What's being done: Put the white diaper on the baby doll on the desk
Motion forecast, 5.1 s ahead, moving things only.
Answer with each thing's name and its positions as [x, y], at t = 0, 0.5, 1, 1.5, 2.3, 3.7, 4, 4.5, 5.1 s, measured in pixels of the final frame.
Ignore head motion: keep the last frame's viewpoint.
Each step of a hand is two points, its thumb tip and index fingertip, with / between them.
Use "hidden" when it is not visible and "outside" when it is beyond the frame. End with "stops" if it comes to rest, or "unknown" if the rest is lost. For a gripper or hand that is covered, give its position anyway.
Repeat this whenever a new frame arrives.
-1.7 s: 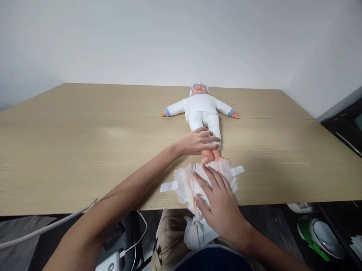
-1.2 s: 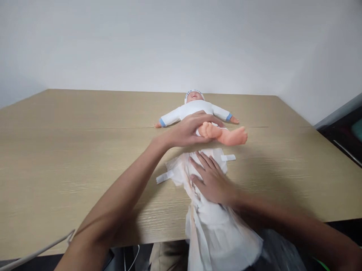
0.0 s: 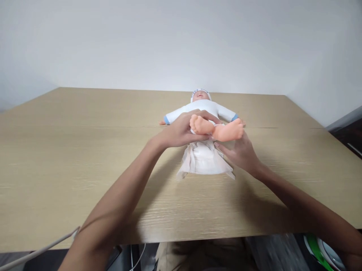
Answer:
baby doll in white outfit: [201, 117] [206, 126] [205, 127] [201, 129] stops
white diaper: [205, 154] [205, 154] [205, 154] [206, 152] [202, 126] [202, 140] stops
left hand: [215, 139]/[218, 126] [188, 163]/[195, 159] [182, 165]/[193, 164] [193, 168]/[194, 163] [194, 107]/[192, 115] [217, 129]/[216, 125] [216, 129]/[217, 125] [219, 137]/[217, 125] [218, 136]/[216, 120]
right hand: [216, 143]/[220, 128] [231, 154]/[220, 154] [234, 157]/[220, 159] [220, 169]/[215, 160] unknown

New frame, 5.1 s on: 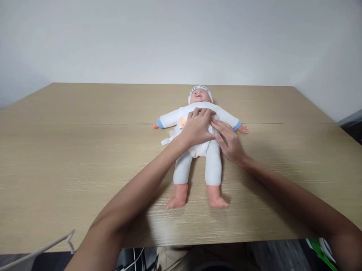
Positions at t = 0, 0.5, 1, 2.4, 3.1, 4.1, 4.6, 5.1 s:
left hand: [218, 134]/[216, 117] [175, 127]/[173, 122] [172, 140]/[162, 145] [191, 121]/[186, 118] [190, 123]/[190, 123] [193, 166]/[186, 167] [196, 154]/[190, 156] [195, 152]/[187, 153]
right hand: [216, 134]/[207, 123] [217, 124]/[208, 112] [185, 117]/[180, 116] [188, 119]/[198, 124] [193, 119]/[196, 124] [212, 171]/[213, 171] [207, 160]/[206, 155] [205, 156]/[211, 148]

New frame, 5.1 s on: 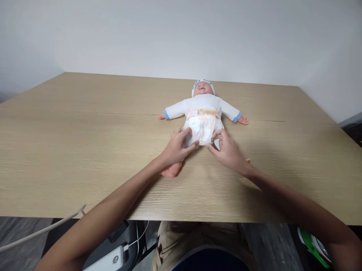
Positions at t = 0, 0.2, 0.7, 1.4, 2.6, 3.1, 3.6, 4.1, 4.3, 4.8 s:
baby doll in white outfit: [203, 117] [203, 117] [203, 117] [203, 117] [203, 121] [201, 121] [253, 202] outside outside outside
white diaper: [203, 127] [203, 129] [202, 130] [202, 130] [203, 132] [203, 133] [257, 204] outside outside outside
left hand: [198, 142]/[190, 142] [197, 142]/[189, 134] [200, 138]/[199, 134] [198, 134]/[197, 133] [183, 115]/[178, 108] [191, 116]/[182, 115] [193, 196]/[183, 178] unknown
right hand: [207, 146]/[213, 139] [212, 143]/[220, 138] [207, 141]/[216, 147] [209, 140]/[215, 144] [224, 118]/[225, 107] [220, 117]/[220, 107] [249, 155]/[239, 135] outside/[228, 241] [243, 253]/[233, 249] [236, 249]/[241, 253]

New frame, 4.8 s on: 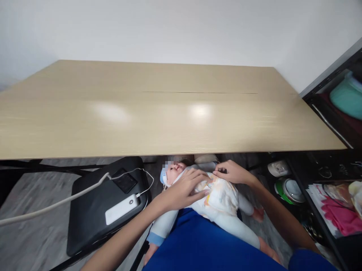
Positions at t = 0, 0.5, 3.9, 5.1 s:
baby doll in white outfit: [206, 196] [206, 197] [200, 204] [202, 214]
white diaper: [219, 197] [214, 201] [210, 166] hidden
left hand: [209, 193]/[212, 183] [199, 217]/[196, 215] [238, 223]/[233, 203] [169, 222]/[165, 200]
right hand: [213, 174]/[218, 179] [207, 183]/[201, 179] [223, 152]/[222, 155] [199, 173]/[195, 167]

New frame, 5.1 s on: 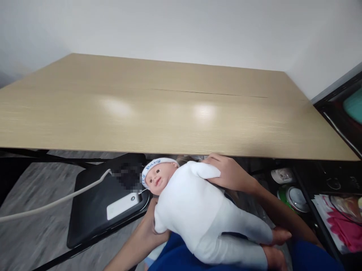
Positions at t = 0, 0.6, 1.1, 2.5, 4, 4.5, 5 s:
baby doll in white outfit: [208, 218] [213, 147] [206, 129] [202, 94] [203, 84] stops
white diaper: hidden hidden hidden hidden [213, 172] [215, 182] [210, 167]
left hand: [173, 223]/[169, 199] [190, 137]/[185, 126] [185, 116]/[183, 110] [176, 90]/[170, 84] [204, 174]/[202, 176] [215, 177]/[211, 176] [205, 179]/[199, 169]
right hand: [206, 175]/[202, 168] [229, 131]/[237, 132] [225, 117]/[230, 117] [224, 94]/[226, 85] [224, 161]/[222, 165] [216, 173]/[212, 173] [217, 170]/[216, 167]

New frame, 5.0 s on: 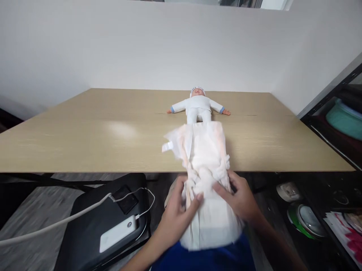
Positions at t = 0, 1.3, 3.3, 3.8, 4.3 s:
baby doll in white outfit: [199, 108] [199, 108] [191, 97] [195, 104] [195, 109]
white diaper: [206, 183] [198, 166] hidden [193, 124] [193, 124]
left hand: [201, 195]/[196, 185] [183, 144]/[192, 138] [203, 104]/[205, 98] [203, 118]/[206, 111] [180, 134]/[186, 130]
right hand: [213, 185]/[213, 183] [190, 167]/[190, 153] unknown

